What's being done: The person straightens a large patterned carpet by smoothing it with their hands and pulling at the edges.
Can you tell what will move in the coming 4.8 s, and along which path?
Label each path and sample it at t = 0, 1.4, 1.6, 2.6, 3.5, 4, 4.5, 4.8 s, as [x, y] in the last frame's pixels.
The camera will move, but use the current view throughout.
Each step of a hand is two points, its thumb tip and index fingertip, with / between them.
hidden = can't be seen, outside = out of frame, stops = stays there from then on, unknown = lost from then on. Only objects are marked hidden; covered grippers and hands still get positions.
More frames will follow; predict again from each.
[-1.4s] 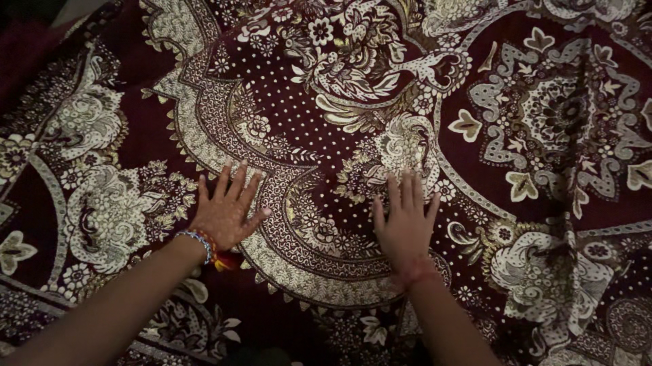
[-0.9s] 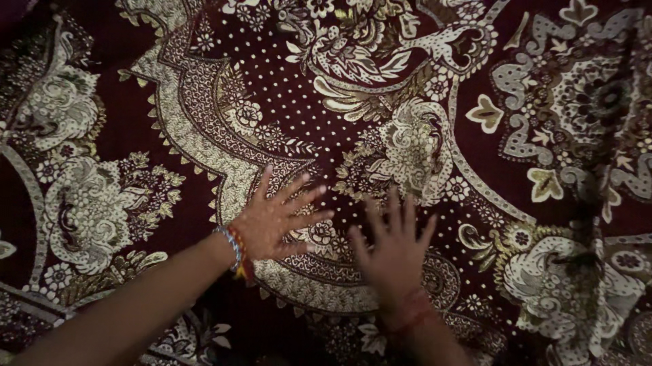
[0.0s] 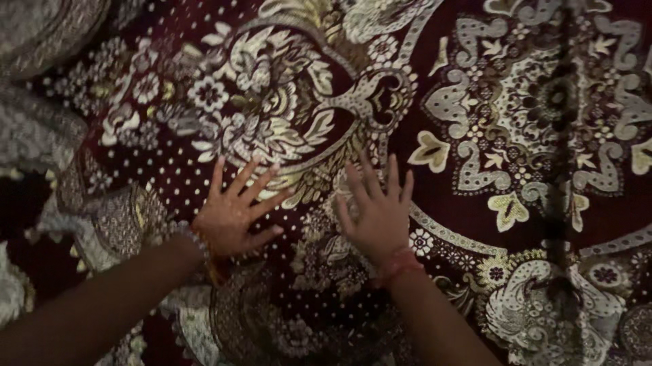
maroon patterned carpet: [336, 183] [405, 230] [406, 243] [431, 275] [384, 248] [374, 235] [396, 258] [436, 259]
left hand: [279, 237]/[290, 189] [267, 225]/[283, 184] [268, 216]/[283, 178] [377, 320]/[426, 304] [408, 302]/[409, 297] [409, 297]/[422, 287] [363, 317]/[406, 278] outside
right hand: [340, 198]/[348, 161] [341, 271]/[346, 222] [390, 349]/[378, 289] outside outside outside outside outside

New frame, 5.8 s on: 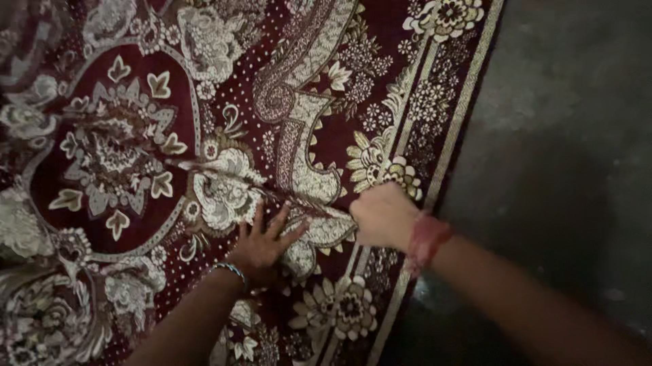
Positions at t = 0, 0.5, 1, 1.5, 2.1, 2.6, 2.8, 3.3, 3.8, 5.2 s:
maroon patterned carpet: [224, 173] [214, 196] [214, 164] [210, 191] [215, 166] [226, 155] [230, 156] [229, 149] [230, 153] [247, 172]
left hand: [282, 267]/[310, 214] [302, 272]/[305, 203] [246, 201]/[262, 163] [236, 184]/[234, 184] [274, 165]/[274, 154] [280, 140]/[285, 126] [280, 134]/[289, 125] [280, 130]/[298, 101] [294, 124]/[300, 120] [284, 113]/[288, 91]
right hand: [379, 223]/[382, 226] [382, 219]/[381, 217] [406, 225]/[414, 209] [408, 225]/[407, 205] [388, 209]/[402, 203] [433, 163]/[443, 154] [429, 165]/[434, 156] [425, 163]/[453, 108] [459, 139]/[487, 110] [480, 97]/[476, 90]

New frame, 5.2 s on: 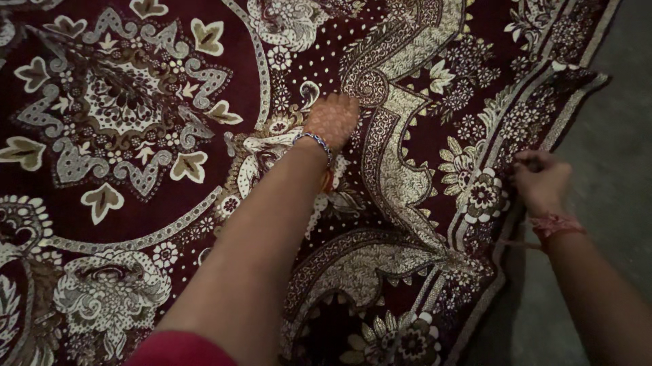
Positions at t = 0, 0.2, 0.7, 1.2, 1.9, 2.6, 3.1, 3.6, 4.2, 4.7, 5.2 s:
maroon patterned carpet: [270, 173] [271, 162] [276, 164] [287, 161] [270, 150] [265, 153] [302, 152] [319, 140] [330, 98] [345, 62] [339, 47]
left hand: [335, 125]/[344, 104] [330, 111]/[375, 83] [332, 104]/[341, 71] [344, 91]/[340, 63] [376, 170]/[373, 128] [379, 159]/[388, 138] [385, 85]/[386, 63] [390, 67]/[388, 38] [408, 31]/[391, 4] [407, 18]/outside [407, 19]/outside
right hand: [518, 165]/[515, 158] [521, 162]/[555, 139] [405, 173]/[416, 148] [381, 155]/[394, 119] [421, 168]/[437, 139] [397, 164]/[416, 135] [420, 108]/[445, 80] [437, 82]/[460, 56] [448, 33]/[480, 16] [450, 31]/[478, 7] [451, 31]/[478, 11]

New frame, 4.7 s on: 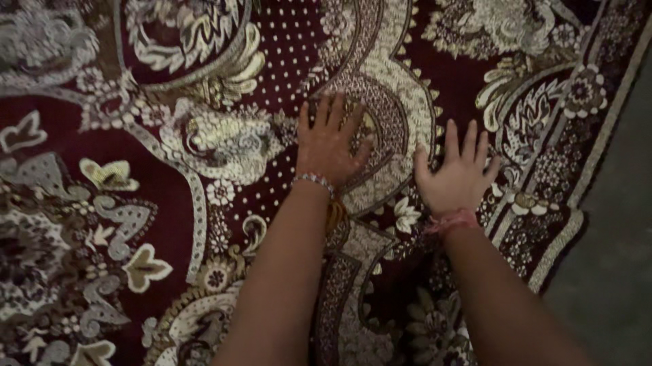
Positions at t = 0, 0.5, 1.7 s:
maroon patterned carpet: [301, 178] [293, 163] [290, 166]
left hand: [371, 138]/[361, 101] [371, 138]/[362, 103] [357, 111]/[360, 94]
right hand: [421, 151]/[454, 121] [422, 152]/[454, 124] [470, 135]/[482, 128]

